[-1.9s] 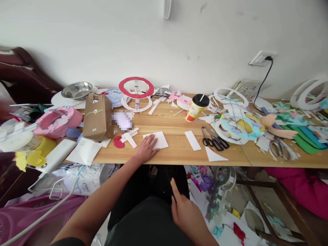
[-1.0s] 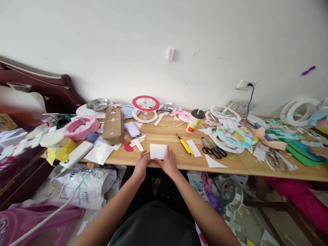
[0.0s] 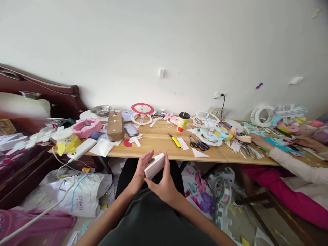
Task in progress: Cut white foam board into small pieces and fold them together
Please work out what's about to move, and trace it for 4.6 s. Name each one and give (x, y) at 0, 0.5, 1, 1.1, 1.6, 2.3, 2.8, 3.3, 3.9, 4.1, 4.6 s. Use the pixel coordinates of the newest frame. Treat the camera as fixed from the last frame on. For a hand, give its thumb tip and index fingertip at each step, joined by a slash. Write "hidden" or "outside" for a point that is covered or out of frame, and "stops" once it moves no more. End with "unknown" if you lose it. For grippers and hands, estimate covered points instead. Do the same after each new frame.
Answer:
white foam board piece: (155, 167) (155, 170) (163, 169) (162, 168) (164, 170) (160, 179) (157, 180) (156, 182) (156, 183) (154, 190) (156, 165)
left hand: (139, 170)/(150, 154) (153, 188)/(158, 165) (163, 184)/(165, 173) (162, 183)/(165, 171) (158, 174)/(157, 160) (159, 182)/(157, 157) (157, 186)/(155, 156) (155, 187)/(156, 158) (157, 180)/(160, 161) (153, 190)/(160, 166) (151, 161)/(155, 153)
right hand: (146, 178)/(165, 153) (149, 187)/(163, 156) (158, 172)/(159, 158) (157, 171)/(160, 158) (159, 171)/(162, 160) (158, 178)/(156, 165) (157, 186)/(155, 168) (160, 184)/(156, 170) (159, 188)/(156, 172) (156, 200)/(153, 181) (160, 171)/(157, 158)

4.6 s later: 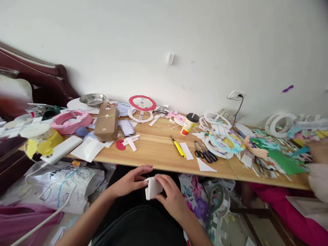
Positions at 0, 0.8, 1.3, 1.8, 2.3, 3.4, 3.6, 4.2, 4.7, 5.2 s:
yellow utility knife: (178, 147) (178, 147) (178, 147) (178, 147) (178, 147) (178, 147) (178, 147) (178, 147) (171, 143) (165, 152)
white foam board piece: (153, 188) (153, 131) (153, 129) (157, 126) (158, 126) (157, 127) (157, 127) (157, 129) (157, 142) (155, 140)
left hand: (147, 183)/(153, 170) (156, 127)/(156, 128) (155, 127)/(156, 128) (154, 126)/(157, 124) (156, 130)/(154, 119) (157, 128)/(156, 126) (157, 128)/(157, 126) (156, 130)/(156, 127) (155, 143)/(154, 142) (152, 142)/(153, 139)
right hand: (157, 193)/(155, 177) (151, 136)/(154, 128) (154, 134)/(154, 126) (155, 131)/(157, 126) (158, 129)/(159, 124) (159, 128)/(158, 127) (159, 129)/(159, 125) (163, 132)/(163, 127) (174, 148)/(174, 139) (168, 159)/(168, 147)

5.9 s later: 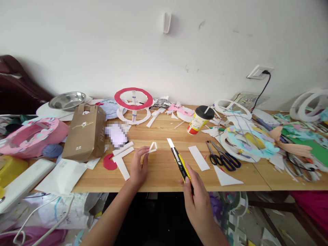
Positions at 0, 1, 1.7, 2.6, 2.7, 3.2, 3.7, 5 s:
yellow utility knife: (180, 164) (178, 173) (188, 172) (183, 173) (184, 174) (182, 172) (182, 173) (177, 171)
white foam board piece: (151, 150) (152, 154) (156, 162) (152, 158) stops
left hand: (147, 156)/(149, 151) (144, 161)/(153, 158) (157, 164)/(159, 162) (154, 160)/(157, 155) (154, 160)/(157, 156) (154, 159)/(157, 156) (154, 160)/(157, 156) (153, 158)/(154, 154)
right hand: (186, 181)/(186, 164) (179, 183)/(178, 169) (190, 180)/(186, 166) (183, 181)/(181, 166) (184, 181)/(182, 167) (184, 180)/(181, 165) (186, 181)/(181, 165) (181, 180)/(176, 166)

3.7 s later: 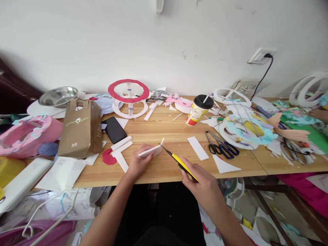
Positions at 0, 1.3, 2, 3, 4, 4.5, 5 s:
yellow utility knife: (181, 164) (176, 163) (168, 161) stops
white foam board piece: (151, 150) (150, 149) (148, 147) (145, 146) (147, 148) stops
left hand: (152, 153)/(155, 149) (152, 151)/(152, 147) (150, 148)/(150, 144) (146, 146)/(145, 144) (148, 148)/(148, 147) stops
right hand: (185, 171)/(180, 157) (180, 171)/(175, 157) (173, 168)/(168, 155) (168, 169)/(164, 154) (172, 171)/(167, 156) (173, 172)/(168, 157) (170, 171)/(166, 156)

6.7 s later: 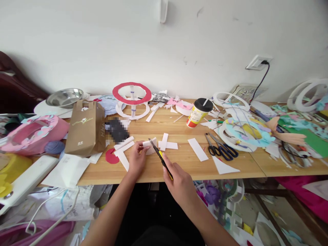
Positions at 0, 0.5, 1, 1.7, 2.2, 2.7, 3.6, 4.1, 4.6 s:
yellow utility knife: (162, 159) (162, 160) (162, 160) (162, 164) (161, 165) (168, 158) (186, 150) stops
white foam board piece: (150, 146) (151, 147) (151, 148) (150, 149) (145, 144) (156, 146) (155, 152) (148, 152) (148, 152)
left hand: (147, 147)/(146, 144) (150, 149)/(150, 147) (149, 148)/(148, 149) (148, 147)/(147, 149) (148, 146)/(149, 142) (156, 151)/(156, 141) (156, 149)/(153, 137) unknown
right hand: (166, 169)/(163, 154) (167, 172)/(163, 157) (167, 173)/(163, 159) (166, 176)/(162, 163) (165, 172)/(162, 159) (169, 165)/(171, 161) (164, 150)/(166, 140) (159, 152)/(157, 146) (160, 150)/(159, 145)

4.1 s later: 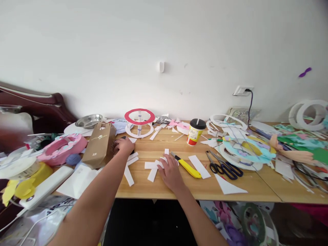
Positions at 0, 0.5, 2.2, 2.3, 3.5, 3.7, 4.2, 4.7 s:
white foam board piece: (151, 165) (151, 165) (151, 165) (151, 165) (151, 160) (156, 164) (146, 169) (146, 172)
white foam strip: (153, 174) (153, 174) (153, 174) (153, 174) (153, 174) (153, 174) (151, 178) (145, 185)
white foam strip: (129, 176) (129, 176) (129, 176) (129, 176) (134, 176) (135, 174) (136, 167) (138, 169)
right hand: (160, 165)/(159, 159) (161, 163)/(161, 159) (160, 167)/(158, 160) (160, 168)/(157, 161) (160, 166)/(157, 155) (164, 167)/(159, 160) (161, 169)/(151, 164) (156, 173)/(145, 171)

